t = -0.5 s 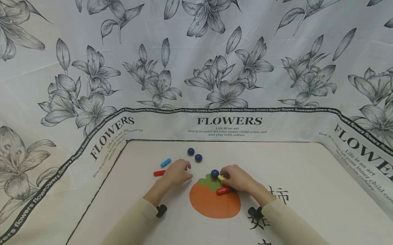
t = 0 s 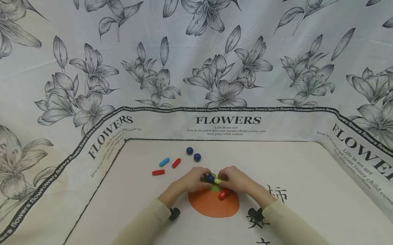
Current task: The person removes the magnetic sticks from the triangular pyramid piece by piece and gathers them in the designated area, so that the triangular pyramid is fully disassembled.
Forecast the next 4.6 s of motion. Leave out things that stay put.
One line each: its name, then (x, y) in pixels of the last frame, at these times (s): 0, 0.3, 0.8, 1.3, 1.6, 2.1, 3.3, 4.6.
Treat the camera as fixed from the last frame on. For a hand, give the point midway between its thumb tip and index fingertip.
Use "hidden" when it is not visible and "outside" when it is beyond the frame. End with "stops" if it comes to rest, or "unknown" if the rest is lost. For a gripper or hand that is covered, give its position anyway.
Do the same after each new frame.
dark blue magnetic ball: (211, 179) (211, 179) (211, 179) (209, 176) (208, 168) (207, 163) stops
left hand: (218, 180) (219, 180) (219, 180) (217, 177) (215, 170) (214, 162) (224, 184) (224, 184)
right hand: (224, 182) (224, 184) (224, 184) (224, 184) (224, 185) (225, 185) (236, 185) (236, 186)

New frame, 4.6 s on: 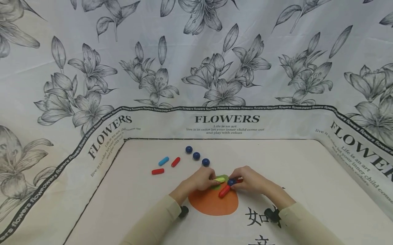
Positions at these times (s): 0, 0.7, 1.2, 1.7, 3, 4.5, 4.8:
yellow-green magnetic stick: (220, 180) (188, 177) (169, 176) (167, 177) stops
red magnetic stick: (225, 191) (223, 189) (222, 188) (222, 188) (222, 185) (188, 175) (185, 174)
red magnetic stick: (238, 181) hidden hidden hidden hidden hidden (245, 190)
left hand: (224, 183) (194, 179) (175, 177) (173, 179) (225, 188) (195, 178) (192, 177)

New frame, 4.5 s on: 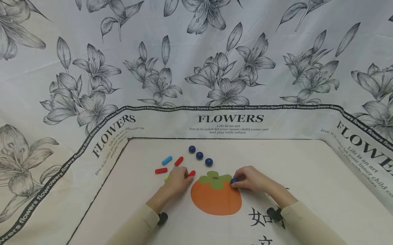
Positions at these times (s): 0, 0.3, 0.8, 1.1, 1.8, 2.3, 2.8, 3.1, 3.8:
red magnetic stick: hidden (248, 190) (233, 193) (232, 193) (226, 185) (226, 182) (226, 181) (224, 180) (196, 183)
left hand: (198, 178) (195, 177) (194, 177) (193, 175) (224, 186) (234, 185) (232, 185) (230, 183) (206, 187)

